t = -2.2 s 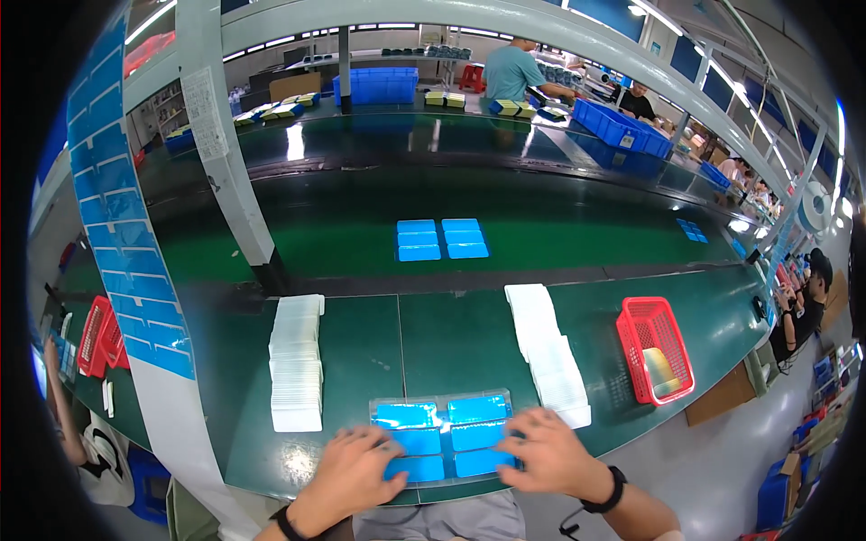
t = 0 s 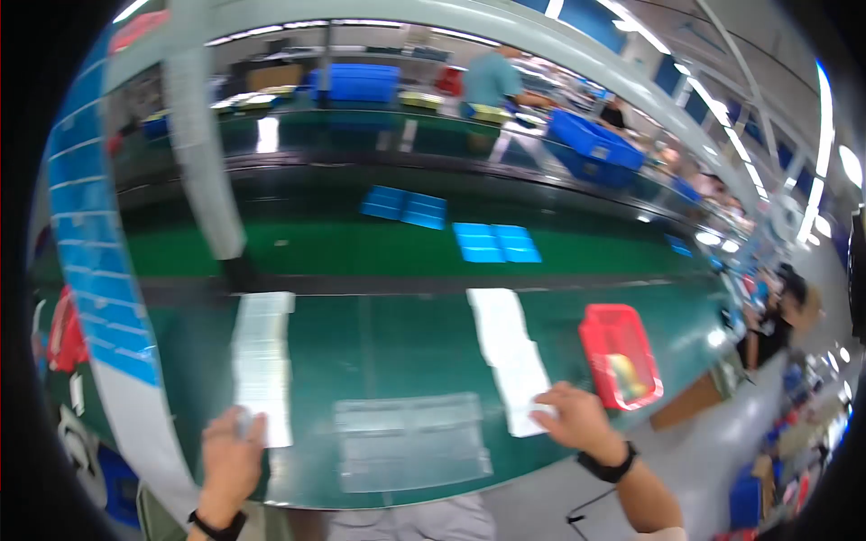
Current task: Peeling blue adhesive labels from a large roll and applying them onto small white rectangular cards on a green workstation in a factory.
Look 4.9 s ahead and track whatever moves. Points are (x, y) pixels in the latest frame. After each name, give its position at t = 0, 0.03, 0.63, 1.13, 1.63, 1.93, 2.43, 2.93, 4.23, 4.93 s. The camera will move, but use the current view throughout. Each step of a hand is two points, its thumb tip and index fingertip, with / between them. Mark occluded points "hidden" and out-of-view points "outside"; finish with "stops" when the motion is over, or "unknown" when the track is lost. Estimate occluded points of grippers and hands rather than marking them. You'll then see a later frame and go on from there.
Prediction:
small bunch of white cards: hidden hidden (270, 443) (270, 443) (245, 451) (318, 452) (394, 468) (398, 450) (382, 443) (382, 443)
small bunch of white cards: hidden hidden (538, 426) (539, 426) (577, 423) (501, 441) (456, 465) (446, 444) (452, 437) (452, 437)
left hand: (258, 445)/(259, 421) (256, 448)/(257, 423) (261, 457)/(262, 430) (260, 457)/(256, 436) (249, 453)/(249, 444) (310, 444)/(332, 449) (370, 466)/(385, 455) (387, 440)/(393, 434) (405, 498)/(393, 455) (402, 486)/(387, 441)
right hand: (549, 411)/(552, 401) (542, 417)/(544, 406) (542, 433)/(545, 412) (542, 435)/(545, 416) (566, 424)/(559, 420) (500, 437)/(488, 444) (473, 448)/(475, 441) (448, 432)/(450, 427) (443, 497)/(450, 452) (451, 483)/(457, 448)

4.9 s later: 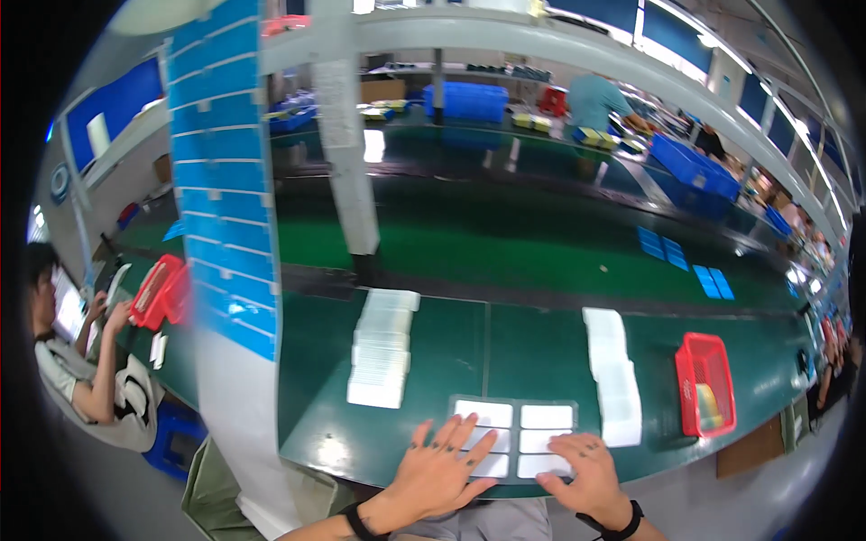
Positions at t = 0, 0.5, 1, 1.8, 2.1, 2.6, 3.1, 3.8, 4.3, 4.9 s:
blue label sheet: hidden hidden (254, 468) outside (456, 525) (490, 463) (521, 442) stops
roll strip of blue labels: (223, 216) (248, 189) (200, 236) (229, 176) stops
left hand: (493, 481)/(490, 437) (223, 332)/(193, 312) (280, 503)/(271, 489) (330, 539)/(382, 524) (439, 493)/(481, 492) (400, 419)/(417, 410) (456, 421)/(458, 414) (451, 445)/(449, 442) (442, 473)/(442, 472) (440, 471)/(441, 469)
right hand: (537, 485)/(551, 453) (459, 502)/(448, 473) (255, 524)/(246, 495) outside outside (555, 481)/(550, 473) (576, 442)/(569, 438) (581, 446)/(575, 446) (601, 430)/(598, 435) (587, 455)/(585, 455)

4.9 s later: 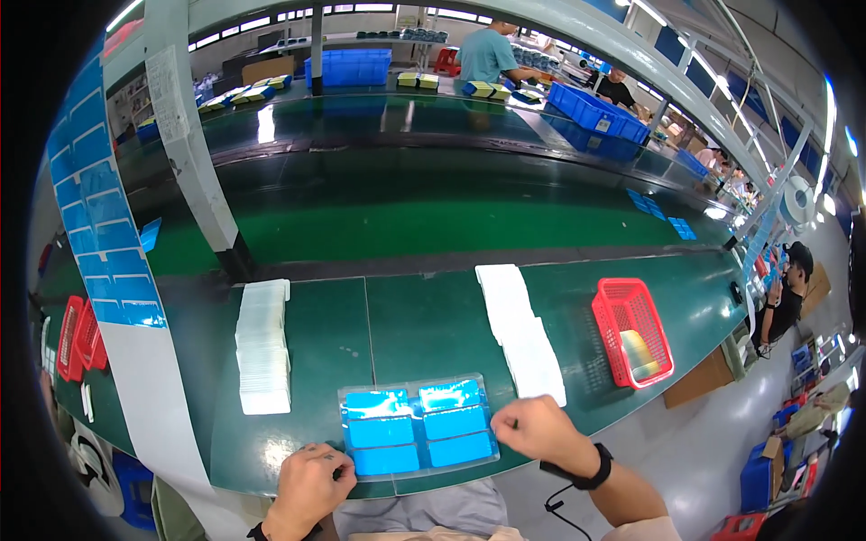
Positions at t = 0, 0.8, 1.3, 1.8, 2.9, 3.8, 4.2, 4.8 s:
blue label sheet: (417, 427) (417, 428) (417, 428) (384, 442) (566, 213) stops
left hand: (346, 470)/(346, 468) (359, 460)/(362, 439) (375, 480)/(353, 438) (376, 482)/(330, 424) (294, 391)/(268, 347) (286, 453)/(271, 412) (286, 466)/(280, 434) (273, 472)/(267, 446)
right hand: (499, 426)/(498, 426) (486, 439)/(475, 419) (477, 426)/(492, 413) (437, 436)/(467, 447) (505, 390)/(516, 347) (542, 415)/(544, 378) (553, 429)/(553, 398) (545, 434)/(546, 407)

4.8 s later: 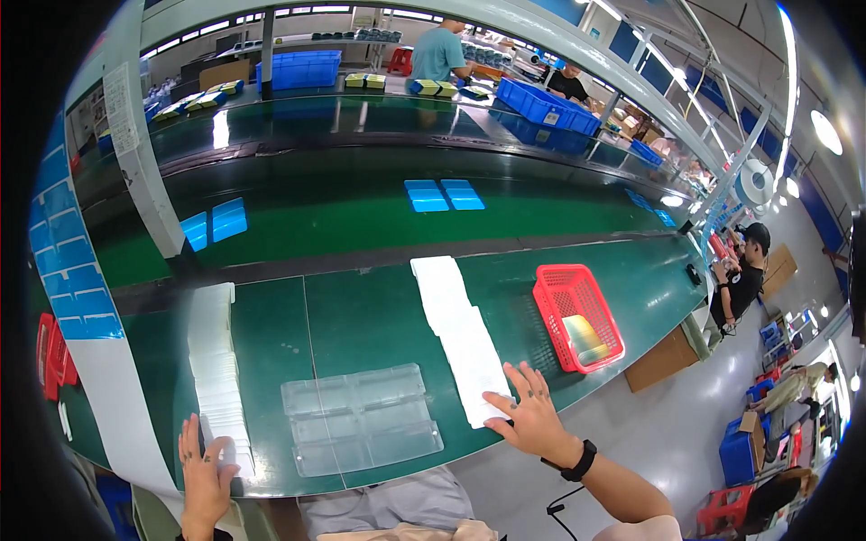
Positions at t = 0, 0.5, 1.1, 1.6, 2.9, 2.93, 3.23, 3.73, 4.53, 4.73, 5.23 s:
small bunch of white cards: (233, 467) (212, 471) (326, 453) (261, 411) (316, 426) stops
small bunch of white cards: (490, 417) (498, 418) (401, 437) (432, 388) (383, 415) stops
left hand: (229, 473)/(221, 448) (208, 474)/(199, 468) (310, 457)/(313, 453) (271, 412)/(276, 409) (325, 431)/(319, 403) (325, 433)/(319, 404) (354, 474)/(339, 432) (364, 507)/(344, 464) (201, 466)/(171, 433) unknown
right hand: (488, 423)/(486, 396) (491, 432)/(497, 418) (406, 433)/(406, 426) (432, 379)/(421, 391) (386, 431)/(388, 396) (388, 432)/(392, 396) (392, 473)/(396, 431) (397, 500)/(397, 460) (402, 446)/(403, 415) (435, 425)/(428, 415) unknown

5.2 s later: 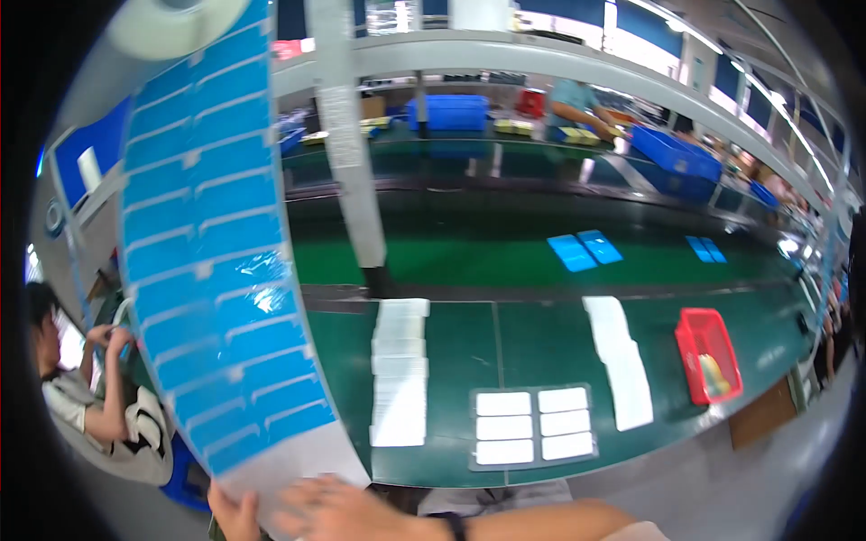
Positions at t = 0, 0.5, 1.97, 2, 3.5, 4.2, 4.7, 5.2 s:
blue label sheet: (257, 419) (276, 462) (550, 432) stops
roll strip of blue labels: (206, 257) (219, 273) (303, 221) stops
left hand: (252, 493)/(228, 462) (277, 539)/(253, 505) (458, 407)/(460, 398) (464, 410)/(465, 403) (480, 465)/(482, 463) (478, 465)/(480, 462) (477, 463)/(479, 461) (489, 456)/(494, 441)
right hand: outside/(278, 517) (301, 532)/(300, 521) (596, 431)/(586, 421) (597, 427)/(586, 417) (600, 425)/(592, 419) (607, 408)/(607, 412) (617, 457)/(617, 458) (604, 443)/(594, 425)

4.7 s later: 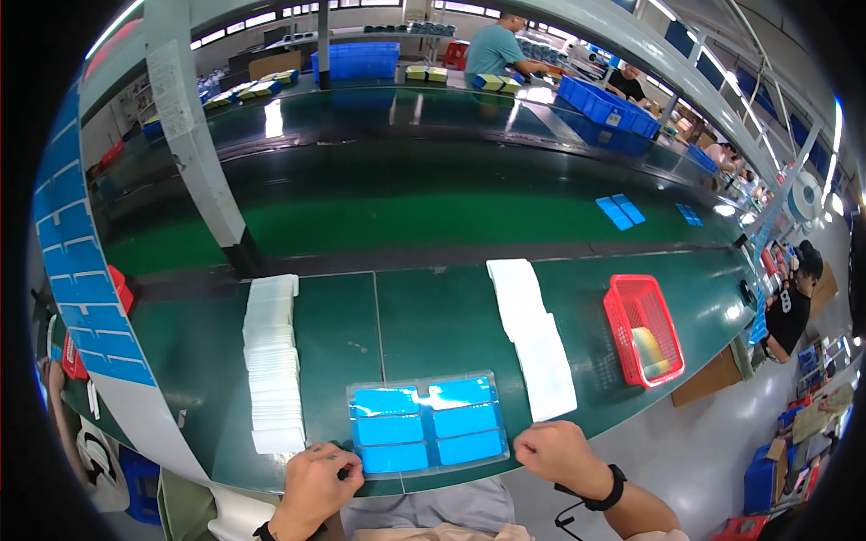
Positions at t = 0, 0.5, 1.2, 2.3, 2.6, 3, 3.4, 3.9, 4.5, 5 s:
blue label sheet: (426, 425) (428, 431) (425, 428) (545, 218) stops
small bunch of white cards: hidden hidden hidden (291, 465) (293, 467) (292, 467) (310, 468) (418, 461) (414, 434) (406, 419)
small bunch of white cards: hidden hidden hidden (562, 417) (562, 417) (558, 411) (552, 428) (467, 456) (459, 429) (470, 413)
left hand: (353, 469)/(354, 467) (363, 461)/(366, 443) (394, 484)/(336, 424) (289, 473)/(286, 443) (288, 477)/(285, 446) (282, 474)/(275, 463) (289, 453)/(318, 452) (398, 458)/(412, 450) (409, 433)/(408, 428) (396, 408)/(406, 395)
right hand: (520, 448)/(520, 448) (500, 435)/(484, 413) (491, 414)/(509, 429) (564, 419)/(565, 396) (564, 423)/(564, 402) (563, 416)/(567, 399) (553, 415)/(536, 430) (489, 451)/(473, 444) (467, 418)/(469, 416) (476, 394)/(466, 381)

